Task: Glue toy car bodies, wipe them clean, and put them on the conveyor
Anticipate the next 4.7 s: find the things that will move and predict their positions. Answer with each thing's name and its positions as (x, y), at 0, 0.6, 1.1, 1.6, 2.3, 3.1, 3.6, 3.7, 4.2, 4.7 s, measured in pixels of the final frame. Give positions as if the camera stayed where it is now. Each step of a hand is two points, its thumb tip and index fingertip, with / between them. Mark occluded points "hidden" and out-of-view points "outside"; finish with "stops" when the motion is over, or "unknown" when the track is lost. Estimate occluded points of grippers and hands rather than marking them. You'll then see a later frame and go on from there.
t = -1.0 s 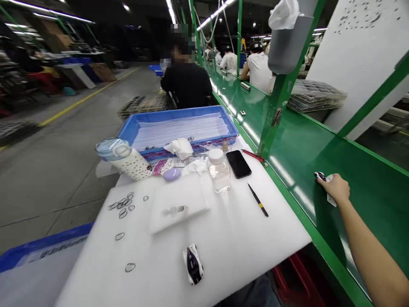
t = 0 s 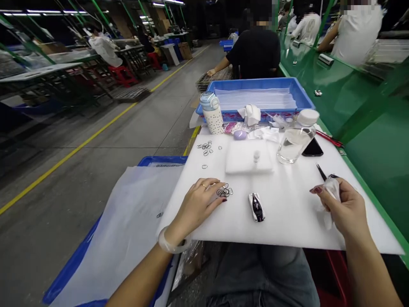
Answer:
white wiping cloth: (330, 198) (347, 203) (309, 116) (345, 133) (332, 127) (254, 220) (277, 200) (275, 203) (272, 206) (272, 205)
clear plastic bottle with white cap: (297, 138) (297, 138) (295, 140) (351, 99) (298, 135) stops
black-rimmed clear window piece: hidden hidden hidden (235, 212) (246, 214) (245, 215) (258, 208) (260, 208) hidden hidden
left hand: (224, 195)/(226, 184) (229, 194)/(235, 195) (222, 211)/(238, 213) (230, 204)/(236, 211) (246, 213)/(249, 210) (250, 214)/(249, 211) (254, 209)/(258, 204) (258, 211)/(262, 205) (254, 210)/(255, 199) (253, 210)/(255, 199)
right hand: (317, 186)/(322, 188) (352, 181)/(354, 191) (305, 116)/(306, 108) (385, 98)/(378, 105) (332, 122)/(334, 138) (262, 226)/(255, 225) (271, 199)/(269, 203) (269, 200)/(267, 203) (264, 205)/(263, 206) (263, 204)/(263, 206)

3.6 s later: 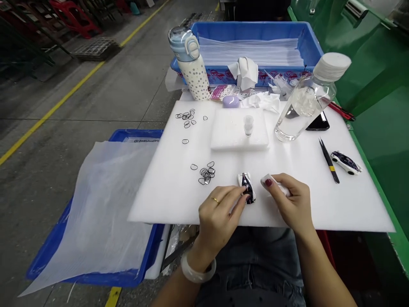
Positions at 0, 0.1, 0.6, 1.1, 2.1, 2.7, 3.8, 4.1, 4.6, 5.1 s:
black and white toy car body: (247, 188) (247, 188) (247, 188) (247, 188) (246, 187) (247, 194) outside outside outside hidden
black and white toy car body: (346, 162) (346, 162) (346, 162) (346, 162) (346, 162) (346, 162) (346, 162) (345, 161) (249, 188) (259, 199)
white wiping cloth: (271, 182) (268, 185) (265, 187) (264, 187) (264, 188) (269, 190) (288, 159) stops
glue syringe: (249, 125) (249, 125) (249, 125) (249, 125) (249, 125) (249, 125) (249, 125) (249, 125) (249, 125) (293, 158)
left hand: (243, 193)/(247, 188) (248, 195)/(253, 189) (243, 193)/(245, 181) (242, 193)/(245, 181) (241, 192)/(244, 181) (242, 194)/(252, 182) (253, 202)/(258, 181) (254, 203)/(260, 179) (254, 212)/(252, 179) (262, 207)/(260, 184)
right hand: (265, 182)/(261, 186) (262, 183)/(259, 186) (255, 187)/(254, 189) (254, 187)/(254, 188) (253, 188)/(255, 189) (271, 193)/(263, 189) outside (350, 170)/(364, 149) (259, 151)/(254, 144) (272, 162)/(265, 159)

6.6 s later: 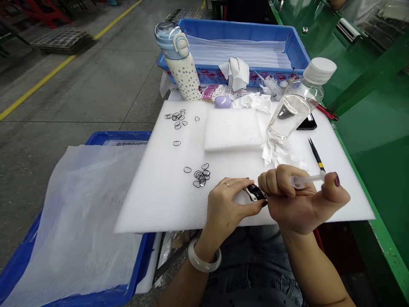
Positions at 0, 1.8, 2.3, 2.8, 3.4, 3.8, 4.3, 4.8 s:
white wiping cloth: (279, 155) (309, 170) (314, 179) (293, 187) (248, 204) (272, 193) (269, 190) (265, 190)
glue syringe: (300, 181) (235, 123) stops
black-rimmed clear window piece: hidden hidden hidden (237, 197) (238, 205) (243, 206) (255, 196) hidden
left hand: (262, 201)/(255, 185) (203, 163)/(206, 167) (224, 197)/(234, 203) (239, 199)/(242, 198) (245, 209)/(243, 203) (246, 209)/(247, 204) (254, 199)/(259, 193) (247, 196)/(250, 186)
right hand: (338, 168)/(296, 200) (323, 162)/(320, 169) (334, 171)/(326, 171) unknown

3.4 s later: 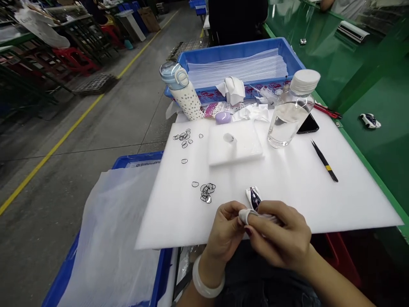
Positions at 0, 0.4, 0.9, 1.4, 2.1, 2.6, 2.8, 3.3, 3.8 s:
white wiping cloth: (249, 217) (273, 204) (274, 199) (271, 200) (271, 201) (272, 201) (271, 201) (289, 183) (302, 176)
black-rimmed clear window piece: (240, 218) (245, 219) (260, 206) hidden hidden hidden hidden hidden hidden
left hand: (247, 222)/(246, 216) (248, 222)/(250, 217) (259, 209)/(263, 203) (253, 207)/(255, 197) (252, 208)/(254, 196) (252, 207)/(254, 196) (251, 208)/(254, 196) (250, 210)/(255, 194) (251, 204)/(257, 191)
right hand: (258, 224)/(249, 219) (282, 209)/(275, 209) (270, 200)/(266, 197) (267, 202)/(264, 200) (264, 204)/(264, 198) (265, 202)/(264, 197) (266, 201)/(265, 197) (284, 189)/(279, 180) (264, 201)/(263, 203)

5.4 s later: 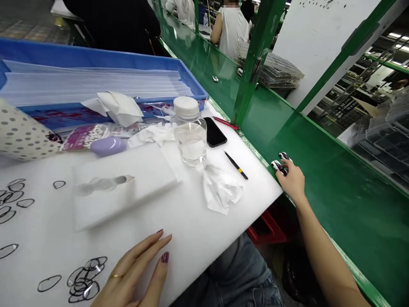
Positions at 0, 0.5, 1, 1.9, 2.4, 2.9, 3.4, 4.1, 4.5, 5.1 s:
black and white toy car body: (279, 168) (295, 188) (295, 188) (295, 188) (295, 188) (295, 188) (295, 188) hidden hidden hidden
black and white toy car body: (284, 157) (257, 152) (189, 236) (187, 237) (186, 237) (186, 238) (187, 245) (177, 243) stops
white wiping cloth: (220, 188) (220, 188) (220, 188) (220, 188) (220, 188) (220, 188) (220, 188) (222, 187) (226, 182) (200, 262)
glue syringe: (105, 183) (105, 183) (104, 204) (208, 205) (208, 207) (209, 211) (118, 178) stops
right hand: (278, 170)/(277, 163) (257, 166)/(256, 154) (128, 189)/(127, 177) (226, 179)/(208, 228) (213, 182)/(206, 226) (210, 191)/(205, 235) (130, 156)/(133, 170) (217, 164)/(223, 173) (227, 158)/(230, 172) (174, 256)/(198, 245)

